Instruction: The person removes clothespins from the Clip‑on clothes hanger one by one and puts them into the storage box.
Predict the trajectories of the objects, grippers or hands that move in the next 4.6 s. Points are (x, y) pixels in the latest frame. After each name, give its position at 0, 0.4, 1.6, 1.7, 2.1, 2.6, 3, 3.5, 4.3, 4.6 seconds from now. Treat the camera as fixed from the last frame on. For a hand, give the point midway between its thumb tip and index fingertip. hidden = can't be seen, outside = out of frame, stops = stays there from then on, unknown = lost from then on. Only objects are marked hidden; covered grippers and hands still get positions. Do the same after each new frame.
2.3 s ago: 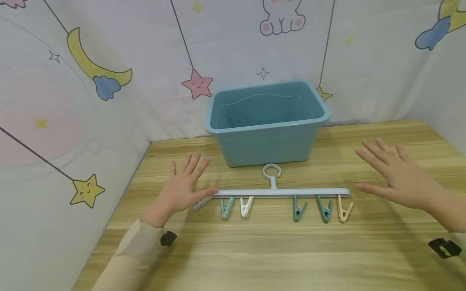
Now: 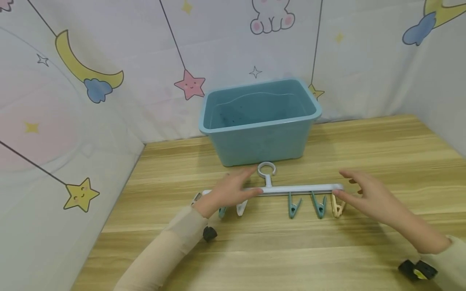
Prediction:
white clip-on clothes hanger: (269, 190) (269, 190) (269, 190) (269, 190) (269, 190) (268, 189) (267, 185) (263, 178) (252, 162) (246, 163)
yellow clothespin: (337, 208) (337, 208) (337, 207) (337, 207) (337, 207) (339, 206) (344, 200) (351, 187) (347, 164) (337, 165)
dark teal clothespin: (319, 207) (319, 207) (319, 207) (319, 207) (319, 207) (321, 206) (315, 200) (316, 190) (312, 170) (305, 170)
dark teal clothespin: (293, 208) (293, 208) (293, 208) (293, 208) (293, 208) (294, 208) (295, 202) (292, 193) (286, 174) (279, 174)
left hand: (256, 177) (258, 182) (261, 189) (261, 189) (261, 189) (259, 189) (257, 186) (253, 181) (243, 167) (237, 167)
right hand: (330, 180) (332, 186) (327, 197) (325, 198) (325, 199) (327, 197) (332, 192) (344, 177) (336, 160) (325, 162)

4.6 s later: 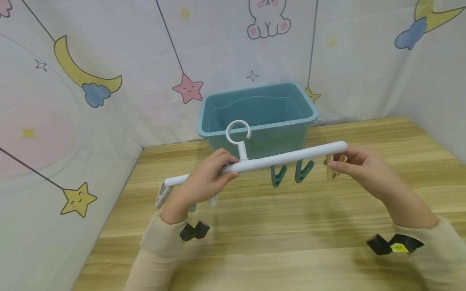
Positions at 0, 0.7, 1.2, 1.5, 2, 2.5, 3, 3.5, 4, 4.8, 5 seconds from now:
white clip-on clothes hanger: (245, 165) (237, 160) (235, 161) (234, 161) (237, 162) (237, 162) (239, 161) (239, 159) (242, 157) (231, 153) (229, 153)
yellow clothespin: (334, 167) (326, 156) (324, 153) (323, 155) (327, 153) (329, 150) (334, 149) (330, 143) (324, 142) (327, 125) (327, 116)
dark teal clothespin: (302, 171) (295, 161) (292, 161) (291, 163) (293, 160) (292, 160) (294, 157) (292, 153) (298, 148) (286, 143) (285, 142)
dark teal clothespin: (277, 176) (270, 167) (268, 168) (267, 170) (270, 168) (269, 167) (271, 165) (269, 162) (278, 159) (264, 155) (263, 155)
left hand: (235, 170) (229, 165) (226, 164) (226, 166) (228, 168) (229, 168) (231, 166) (232, 165) (236, 164) (224, 159) (221, 159)
right hand: (322, 164) (314, 154) (310, 149) (309, 152) (311, 149) (313, 148) (316, 143) (316, 136) (314, 135) (313, 123) (311, 114)

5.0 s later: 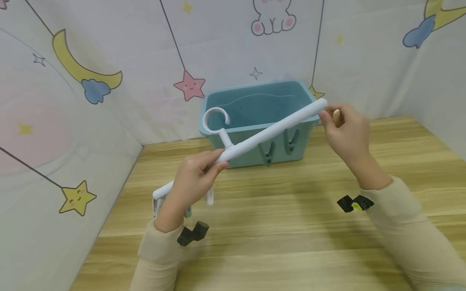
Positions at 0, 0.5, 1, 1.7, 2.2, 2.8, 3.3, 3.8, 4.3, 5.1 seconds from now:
white clip-on clothes hanger: (232, 152) (225, 150) (229, 157) (235, 165) (235, 165) (236, 163) (228, 158) (227, 157) (230, 157) (232, 159)
yellow clothespin: (333, 116) (315, 87) (305, 100) (302, 105) (300, 108) hidden hidden hidden hidden hidden
dark teal clothespin: (291, 142) (287, 138) (292, 159) (294, 170) (295, 171) (295, 169) (289, 160) (289, 157) (290, 157) (300, 157)
dark teal clothespin: (267, 154) (263, 151) (263, 163) (266, 169) (267, 174) (267, 174) (263, 166) (262, 164) (264, 166) (266, 169)
left hand: (224, 159) (217, 158) (219, 163) (226, 168) (227, 168) (226, 167) (220, 163) (219, 162) (222, 162) (227, 165)
right hand: (317, 113) (308, 96) (295, 96) (292, 103) (291, 104) (296, 103) (308, 120) (296, 144) (280, 155) (287, 155)

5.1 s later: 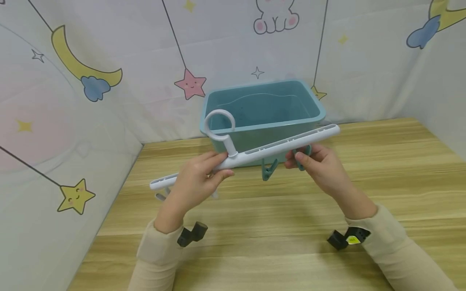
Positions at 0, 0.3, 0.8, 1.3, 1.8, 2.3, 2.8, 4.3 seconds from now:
white clip-on clothes hanger: (234, 159) (234, 160) (237, 162) (240, 161) (242, 160) (235, 155) (219, 149) (222, 151)
dark teal clothespin: (302, 158) (303, 160) (306, 160) (312, 158) (313, 153) (308, 148) (315, 118) (310, 92)
dark teal clothespin: (268, 170) (267, 170) (269, 171) (272, 169) (274, 165) (270, 158) (256, 147) (256, 150)
left hand: (228, 165) (228, 165) (231, 169) (235, 168) (236, 169) (230, 162) (215, 156) (218, 157)
right hand: (289, 155) (287, 157) (288, 156) (295, 152) (296, 146) (292, 142) (298, 117) (299, 93)

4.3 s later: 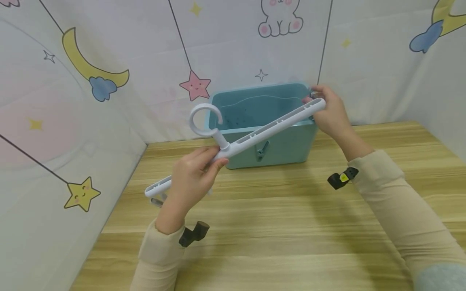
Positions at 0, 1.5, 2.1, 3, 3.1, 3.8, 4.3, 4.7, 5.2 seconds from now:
white clip-on clothes hanger: (226, 150) (231, 152) (232, 153) (240, 158) (240, 158) (244, 161) stops
dark teal clothespin: (261, 150) (265, 153) (267, 154) (274, 161) (275, 162) (281, 165) (284, 165) (285, 162) (291, 162)
left hand: (223, 157) (227, 159) (227, 159) (235, 163) (236, 164) (239, 168) stops
right hand: (302, 95) (302, 122) (283, 143) (265, 160) (264, 160) (266, 164) (268, 164) (269, 163) (273, 162)

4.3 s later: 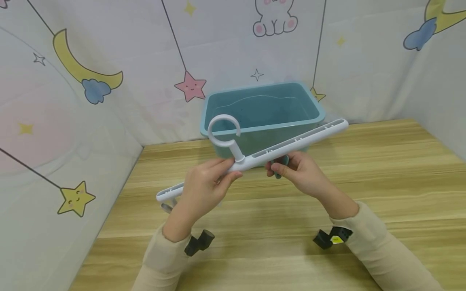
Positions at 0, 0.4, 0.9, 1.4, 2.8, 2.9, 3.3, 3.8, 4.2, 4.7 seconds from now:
white clip-on clothes hanger: (241, 162) (240, 163) (243, 162) (246, 163) (221, 151) (221, 151) (222, 151) (224, 153) (227, 154) (232, 156)
dark teal clothespin: (280, 165) (282, 162) (287, 162) (291, 163) (309, 118) (311, 112) (303, 90) (300, 94) hidden hidden
left hand: (236, 171) (236, 171) (238, 170) (241, 171) (218, 159) (217, 158) (218, 159) (220, 160) (223, 161) (227, 163)
right hand: (264, 164) (266, 163) (270, 162) (276, 158) (288, 117) (290, 112) (296, 97) (292, 98) (292, 101) (298, 101)

